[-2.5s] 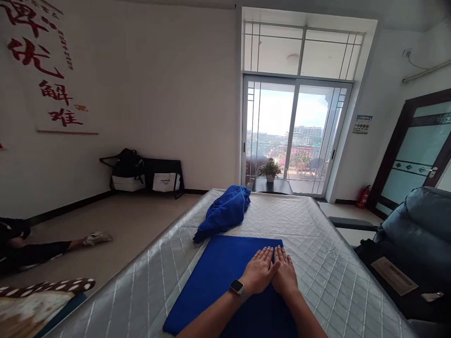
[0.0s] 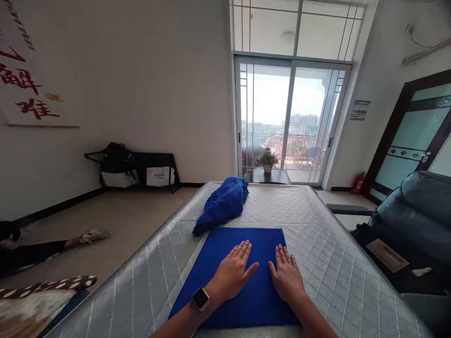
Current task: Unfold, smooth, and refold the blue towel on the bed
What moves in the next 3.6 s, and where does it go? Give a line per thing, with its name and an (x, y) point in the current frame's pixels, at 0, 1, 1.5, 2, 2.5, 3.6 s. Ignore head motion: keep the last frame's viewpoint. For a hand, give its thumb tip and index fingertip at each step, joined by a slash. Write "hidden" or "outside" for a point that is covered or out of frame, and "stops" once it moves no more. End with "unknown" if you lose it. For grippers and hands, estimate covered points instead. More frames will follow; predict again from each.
left hand: (255, 266)/(253, 245) (213, 277)/(210, 256) (214, 277)/(209, 256) (213, 279)/(210, 257) (262, 299)/(264, 268) (210, 292)/(206, 266)
right hand: (271, 263)/(277, 249) (271, 264)/(277, 249) (270, 265)/(277, 249) (271, 287)/(280, 267) (271, 289)/(277, 268) (272, 292)/(279, 270)

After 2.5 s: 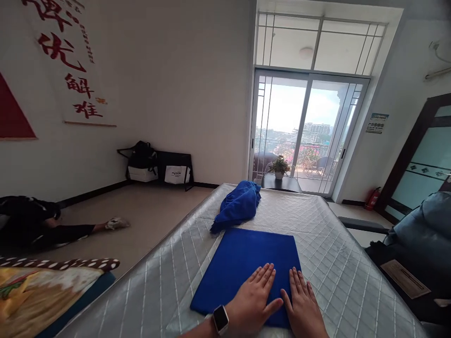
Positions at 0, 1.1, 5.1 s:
left hand: (276, 300)/(277, 271) (227, 288)/(223, 263) (258, 307)/(264, 309)
right hand: (283, 293)/(289, 274) (284, 296)/(291, 276) (285, 273)/(288, 258)

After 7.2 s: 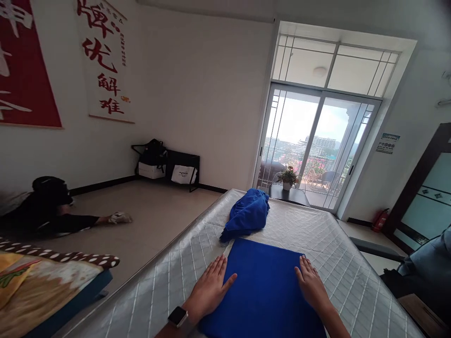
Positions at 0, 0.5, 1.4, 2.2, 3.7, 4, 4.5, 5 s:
left hand: (236, 277)/(228, 259) (235, 276)/(229, 257) (296, 279)/(290, 263) (250, 262)/(241, 247) (262, 259)/(246, 246) (309, 272)/(305, 261) (264, 253)/(257, 243) (253, 252)/(244, 241)

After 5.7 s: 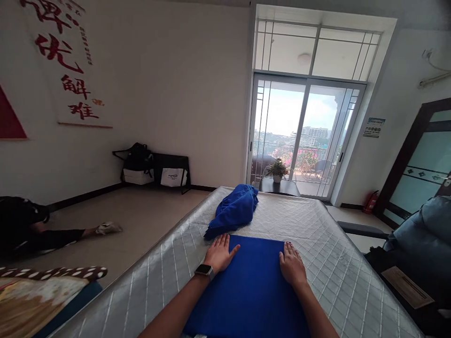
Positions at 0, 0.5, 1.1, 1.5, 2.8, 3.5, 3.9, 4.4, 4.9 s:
left hand: (239, 244)/(228, 236) (292, 257)/(288, 246) (239, 247)/(231, 238) (235, 247)/(227, 237) (233, 248)/(227, 237) (230, 249)/(227, 238) (256, 255)/(251, 243) (261, 275)/(256, 256) (230, 272)/(223, 254)

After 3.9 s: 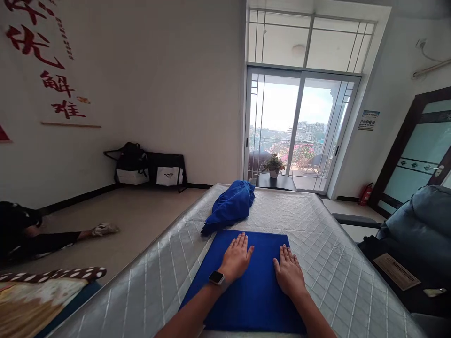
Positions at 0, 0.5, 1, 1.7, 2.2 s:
left hand: (252, 248)/(247, 237) (257, 266)/(252, 249) (227, 265)/(221, 248) (227, 265)/(220, 249) (253, 289)/(255, 262)
right hand: (276, 260)/(282, 247) (277, 261)/(282, 248) (276, 260)/(282, 248) (276, 289)/(283, 270) (276, 296)/(283, 276)

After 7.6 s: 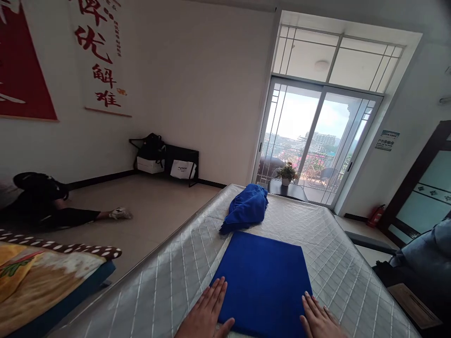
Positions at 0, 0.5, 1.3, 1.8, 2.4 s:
left hand: (228, 321)/(227, 285) (241, 307)/(234, 276) (248, 269)/(240, 249) (245, 266)/(235, 249) (239, 262)/(229, 246)
right hand: (299, 310)/(297, 293) (292, 281)/(297, 267) (295, 284)/(297, 269) (295, 277)/(297, 265) (292, 256)/(295, 246)

